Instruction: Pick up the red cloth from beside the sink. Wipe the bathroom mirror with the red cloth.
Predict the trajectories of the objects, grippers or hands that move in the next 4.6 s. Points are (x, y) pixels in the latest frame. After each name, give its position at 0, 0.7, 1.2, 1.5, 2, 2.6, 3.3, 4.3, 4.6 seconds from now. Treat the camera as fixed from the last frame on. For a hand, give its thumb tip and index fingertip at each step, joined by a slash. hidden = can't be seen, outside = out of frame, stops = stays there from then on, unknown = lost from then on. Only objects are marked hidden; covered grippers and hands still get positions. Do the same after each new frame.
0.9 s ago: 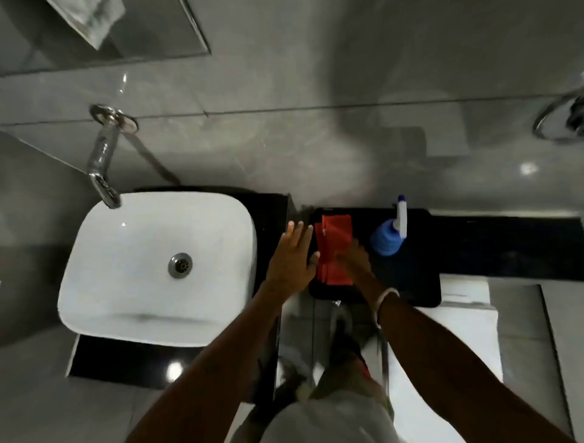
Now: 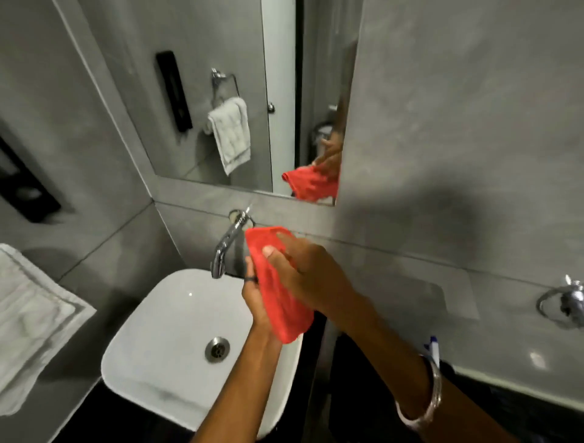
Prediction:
red cloth: (278, 285) outside outside outside outside outside (320, 157) outside outside
left hand: (270, 250)/(289, 244) outside outside outside outside outside (344, 167)/(332, 131) outside outside
right hand: (266, 251)/(271, 252) outside outside outside outside outside (373, 109)/(389, 55) unknown

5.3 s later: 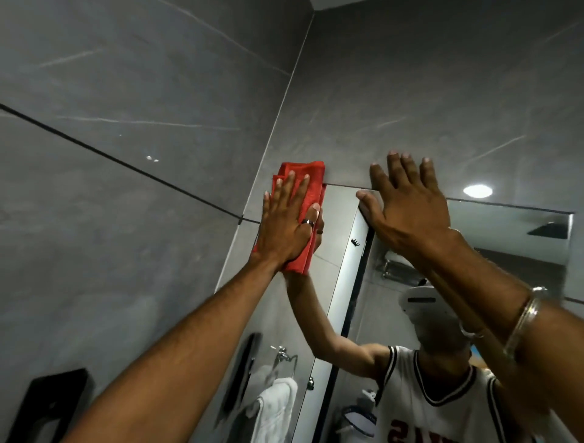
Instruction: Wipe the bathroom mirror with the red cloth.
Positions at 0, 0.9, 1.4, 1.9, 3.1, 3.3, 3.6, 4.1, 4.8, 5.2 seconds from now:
red cloth: (292, 216) (235, 371) outside outside (511, 259) (437, 252) (333, 234) (257, 281) outside outside
left hand: (313, 206)/(302, 176) (257, 371)/(248, 330) outside/(214, 425) outside (561, 256)/(539, 205) (473, 247)/(459, 203) (353, 223)/(342, 189) (271, 272)/(256, 245) outside outside
right hand: (360, 191)/(377, 157) (311, 349)/(320, 299) outside outside outside (517, 269)/(525, 217) (406, 260)/(411, 218) (330, 313)/(337, 263) outside outside

